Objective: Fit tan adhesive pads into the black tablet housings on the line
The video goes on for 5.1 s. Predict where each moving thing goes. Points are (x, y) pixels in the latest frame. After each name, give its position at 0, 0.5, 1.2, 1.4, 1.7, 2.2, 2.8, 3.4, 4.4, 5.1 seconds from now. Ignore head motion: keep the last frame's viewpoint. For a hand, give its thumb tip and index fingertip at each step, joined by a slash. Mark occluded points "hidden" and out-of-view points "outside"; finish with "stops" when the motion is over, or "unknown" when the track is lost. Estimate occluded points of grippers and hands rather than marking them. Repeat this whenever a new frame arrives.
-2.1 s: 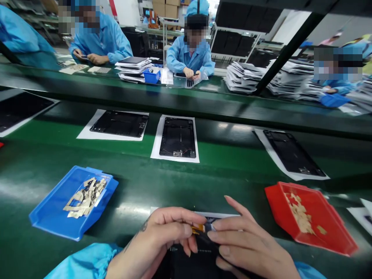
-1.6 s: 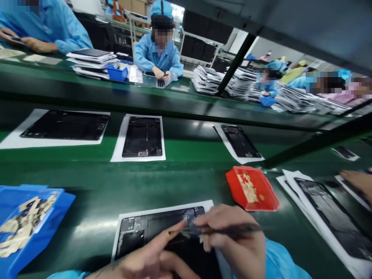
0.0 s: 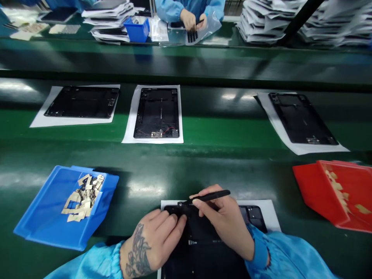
black tweezers: (209, 197) (209, 194) (210, 199) (209, 199) (209, 199) (208, 200) (220, 208) (217, 207) (216, 204) (216, 208)
left hand: (176, 230)/(187, 217) (172, 225)/(184, 213) (176, 233)/(184, 222) (176, 232)/(184, 222) (178, 231)/(183, 221) (178, 226)/(181, 208) (179, 226)/(181, 208) (179, 227)/(181, 207) (179, 227)/(181, 208) (177, 225)/(189, 207)
right hand: (194, 197)/(197, 196) (194, 197)/(197, 196) (192, 201)/(195, 202) (192, 201)/(195, 202) (192, 202)/(195, 202) (192, 202)/(195, 203) (204, 210)/(210, 207) (198, 209)/(205, 207) (199, 204)/(204, 203) (201, 210)/(201, 202)

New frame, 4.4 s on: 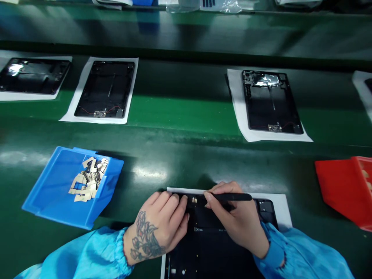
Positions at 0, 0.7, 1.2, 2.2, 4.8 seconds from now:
black tweezers: (227, 197) (227, 202) (219, 223) (287, 148) (254, 189)
black tablet housing: (221, 237) (221, 237) (221, 237) (229, 252) (151, 92)
black tablet housing: (271, 101) (271, 101) (271, 101) (271, 101) (233, 219)
white paper sheet: (227, 236) (227, 236) (227, 236) (237, 263) (156, 101)
white paper sheet: (267, 105) (267, 105) (267, 105) (241, 105) (227, 213)
left hand: (185, 215)/(188, 197) (183, 214)/(197, 197) (181, 214)/(196, 206) (210, 202)/(206, 195) (93, 185)/(96, 187)
right hand: (208, 195)/(214, 194) (211, 202)/(211, 194) (207, 215)/(196, 213) (276, 147)/(272, 151) (246, 190)/(237, 187)

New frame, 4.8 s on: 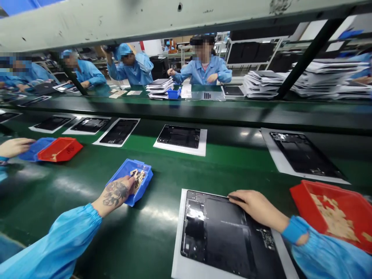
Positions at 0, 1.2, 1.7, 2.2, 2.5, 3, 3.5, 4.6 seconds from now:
black tweezers: (237, 199) (256, 206) (290, 237) outside outside outside outside outside
black tablet housing: (230, 235) (228, 244) stops
white paper sheet: (228, 239) (228, 250) stops
small tan adhesive pad: hidden (127, 173) (236, 207) (346, 237) outside (371, 231) outside (367, 230)
left hand: (133, 185)/(133, 188) (128, 176)/(128, 174) (225, 199)/(233, 203) (355, 235)/(342, 230) outside outside/(365, 231) (358, 217)/(370, 225) outside/(370, 237)
right hand: (231, 198)/(228, 201) (248, 205)/(242, 201) (271, 229)/(262, 229) (356, 241)/(357, 254) outside outside outside outside/(368, 242)

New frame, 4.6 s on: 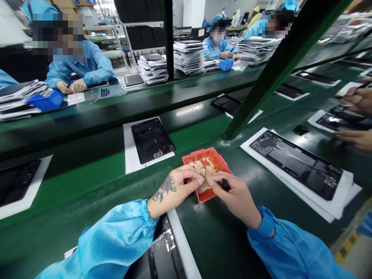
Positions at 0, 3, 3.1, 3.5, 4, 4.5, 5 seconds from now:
black tweezers: (224, 184) hidden hidden (109, 214) (104, 207) (106, 209) (106, 212)
black tablet housing: (158, 251) (158, 251) (158, 251) (158, 251) (147, 253) (136, 260) (136, 260)
white paper sheet: (164, 251) (164, 251) (164, 251) (164, 251) (155, 252) (147, 260) (147, 260)
small tan adhesive pad: (205, 178) outside outside (100, 239) (93, 234) (94, 234) (91, 239)
left hand: (205, 179)/(206, 184) outside/(99, 267) outside/(106, 266) (58, 261)/(73, 241) (79, 252)/(85, 244) (78, 253)/(85, 253) (71, 263)/(82, 252)
right hand: (210, 181)/(209, 186) outside unknown

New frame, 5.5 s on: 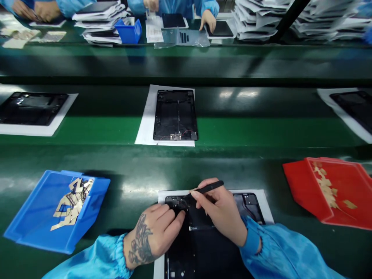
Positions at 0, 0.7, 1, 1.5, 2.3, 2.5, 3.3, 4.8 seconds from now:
black tweezers: (206, 188) (206, 188) (206, 189) (206, 192) (212, 204) (212, 203) (211, 188) (209, 213)
left hand: (178, 220)/(185, 214) (178, 219)/(186, 211) (178, 217)/(186, 211) (180, 221)/(185, 213) (180, 213)/(180, 199) (180, 214)/(180, 198) (179, 215)/(181, 200) (177, 217)/(188, 204)
right hand: (194, 191)/(199, 188) (193, 190)/(198, 189) (193, 190)/(198, 190) (193, 192)/(196, 192) (196, 202)/(200, 200) (197, 203)/(201, 201) (197, 187)/(205, 186) (193, 212)/(193, 211)

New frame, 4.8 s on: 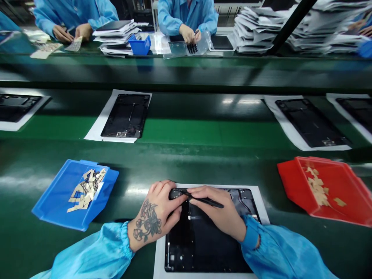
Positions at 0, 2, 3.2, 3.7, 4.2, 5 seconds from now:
black tweezers: (206, 201) hidden hidden hidden hidden (239, 214)
small tan adhesive pad: hidden hidden (81, 188) (118, 202) (178, 223) (219, 220)
left hand: (177, 206)/(188, 196) (154, 107)/(152, 107) (72, 195)/(81, 192) (34, 189)/(52, 166) (166, 218)/(178, 200) (223, 219)/(216, 204)

